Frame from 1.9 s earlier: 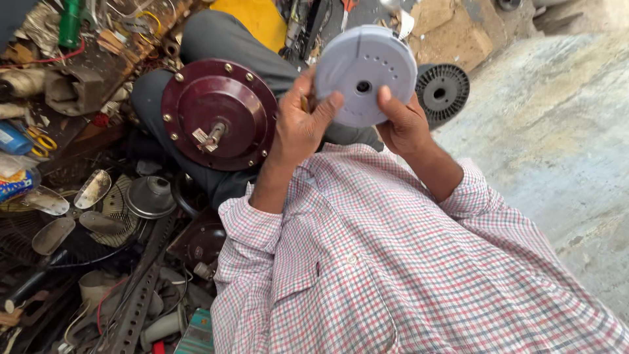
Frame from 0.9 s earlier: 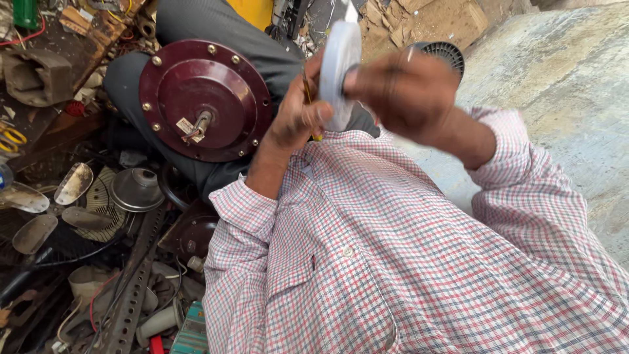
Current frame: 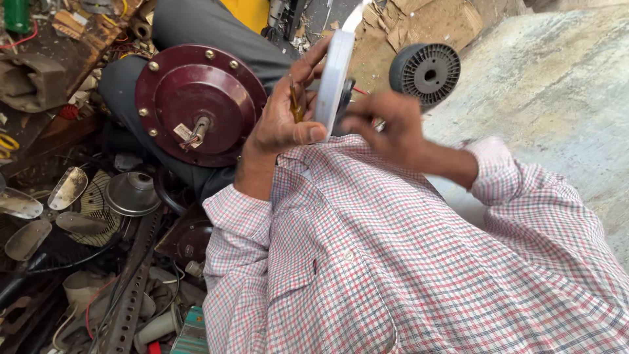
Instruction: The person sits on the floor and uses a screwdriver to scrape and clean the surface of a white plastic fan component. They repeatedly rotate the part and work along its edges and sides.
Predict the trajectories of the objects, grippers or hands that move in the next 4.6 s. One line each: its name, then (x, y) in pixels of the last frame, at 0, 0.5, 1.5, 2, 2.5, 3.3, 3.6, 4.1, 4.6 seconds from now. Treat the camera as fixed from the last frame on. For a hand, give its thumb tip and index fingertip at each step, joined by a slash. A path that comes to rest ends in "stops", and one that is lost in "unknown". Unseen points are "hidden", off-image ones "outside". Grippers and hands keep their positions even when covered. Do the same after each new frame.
round white tape measure reel: (334, 85) (305, 139) (293, 159) (284, 152) (291, 163) (310, 177) (316, 175) (308, 177) (298, 140)
small yellow-handled screwdriver: (297, 103) (274, 155) (263, 166) hidden hidden (271, 177) (286, 180) (268, 174) (270, 154)
left hand: (317, 137)/(325, 45) (289, 188)/(305, 96) (270, 214)/(290, 117) (254, 200)/(287, 112) (252, 199)/(295, 131) (296, 235)/(313, 128) (317, 238)/(315, 133) (286, 237)/(306, 131) (280, 194)/(294, 99)
right hand: (346, 121)/(350, 111) (336, 121)/(340, 111) (325, 144)/(330, 132) (314, 189)/(309, 177) (335, 115)/(336, 97) (353, 89)/(340, 87) (346, 108)/(341, 114) (345, 101)/(354, 110) (326, 181)/(327, 152)

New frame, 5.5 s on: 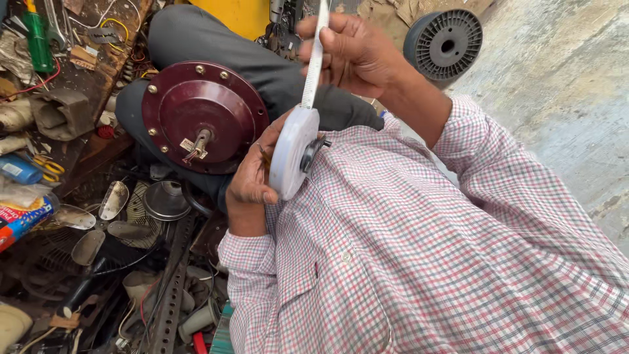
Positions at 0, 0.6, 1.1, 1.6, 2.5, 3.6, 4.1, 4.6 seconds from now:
round white tape measure reel: (295, 152) (297, 165) (309, 155) (313, 149) (302, 120) (330, 75) (337, 79) (321, 67)
small yellow-handled screwdriver: (265, 157) (269, 175) (272, 171) (277, 160) (273, 135) (294, 87) (297, 94) (283, 87)
left hand: (269, 202)/(296, 113) (271, 212)/(297, 122) (290, 206)/(300, 111) (307, 203)/(299, 102) (282, 165)/(302, 87) (319, 111)/(322, 39) (333, 122)/(320, 39) (309, 114)/(308, 24)

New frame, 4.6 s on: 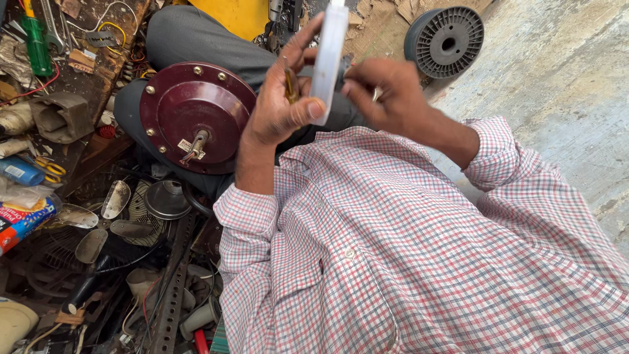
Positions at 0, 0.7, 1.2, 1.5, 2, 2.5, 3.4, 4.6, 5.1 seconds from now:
round white tape measure reel: (329, 65) (341, 78) (340, 67) (337, 73) (338, 73) (343, 74) (341, 57) (341, 56) (335, 53)
small yellow-handled screwdriver: (291, 85) (301, 101) (300, 84) (298, 102) (297, 94) (302, 99) (302, 81) (303, 79) (294, 75)
left hand: (317, 112)/(316, 21) (332, 131)/(326, 38) (330, 114)/(326, 23) (329, 133)/(321, 31) (323, 127)/(325, 30) (327, 133)/(329, 29) (326, 109)/(329, 19) (324, 111)/(330, 16) (321, 107)/(322, 9)
right hand: (343, 89)/(346, 86) (369, 58)/(376, 57) (349, 132)/(366, 131) (363, 39)/(373, 47) (371, 46)/(380, 46) (378, 44)/(386, 45) (367, 94)/(369, 87) (375, 65)/(381, 59) (342, 121)/(353, 114)

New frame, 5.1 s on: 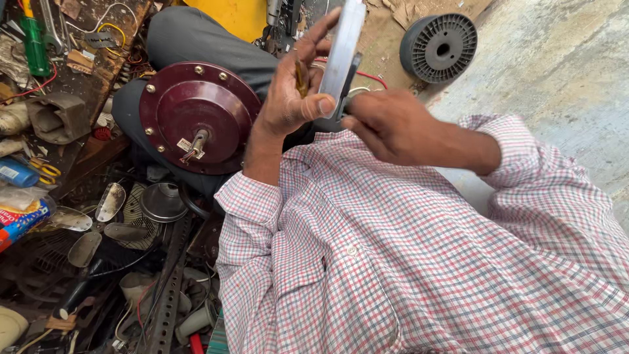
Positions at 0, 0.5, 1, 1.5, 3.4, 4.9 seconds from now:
round white tape measure reel: (342, 57) (335, 55) (343, 53) (344, 51) (329, 34) (344, 25)
small yellow-handled screwdriver: (302, 77) (297, 79) (312, 84) (317, 76) hidden hidden
left hand: (328, 108)/(330, 15) (324, 101)/(327, 16) (326, 88)/(339, 14) (328, 77)/(337, 12) (351, 64)/(320, 26) (351, 73)/(331, 21)
right hand: (346, 123)/(357, 117) (358, 77)/(361, 72) (368, 39)/(371, 31) (370, 59)/(371, 33) (352, 50)/(352, 9) (350, 51)/(353, 12)

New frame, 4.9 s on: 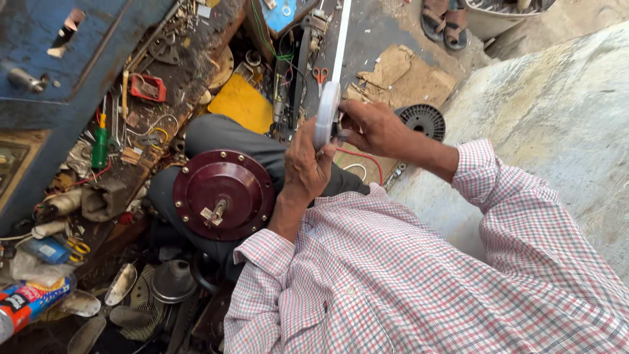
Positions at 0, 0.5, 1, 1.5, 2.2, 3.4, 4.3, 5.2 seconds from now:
left hand: (335, 147)/(317, 114) (341, 148)/(319, 115) (346, 163)/(327, 117) (312, 140)/(319, 109) (305, 138)/(322, 102) (330, 130)/(327, 94) (320, 123)/(326, 96) (318, 121)/(326, 97)
right hand: (334, 133)/(333, 108) (336, 103)/(340, 128) (347, 103)/(331, 119) (338, 124)/(342, 122) (340, 133)/(347, 108) (343, 135)/(347, 111) (333, 130)/(342, 108) (334, 132)/(333, 110)

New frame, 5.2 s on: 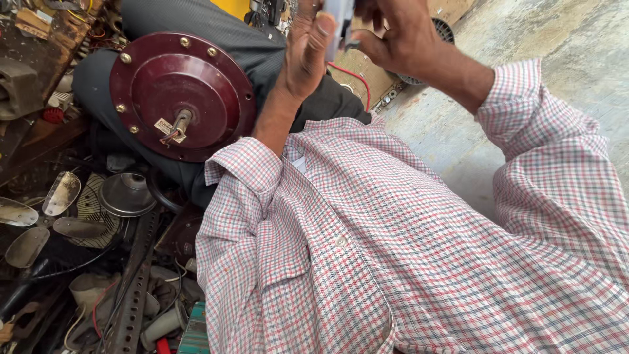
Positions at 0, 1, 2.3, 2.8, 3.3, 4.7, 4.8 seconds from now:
round white tape measure reel: (337, 20) (351, 26) (353, 15) (361, 19) (359, 11) (352, 18) (352, 22)
left hand: (333, 14)/outside (346, 38)/outside (335, 50)/outside (358, 64)/outside (352, 58)/outside (349, 50)/outside (347, 43)/outside
right hand: (345, 37)/(350, 1) (359, 49)/outside (362, 50)/(372, 4) (368, 22)/(356, 44) (359, 32)/(369, 7) (372, 9)/(371, 8) (367, 43)/(377, 1)

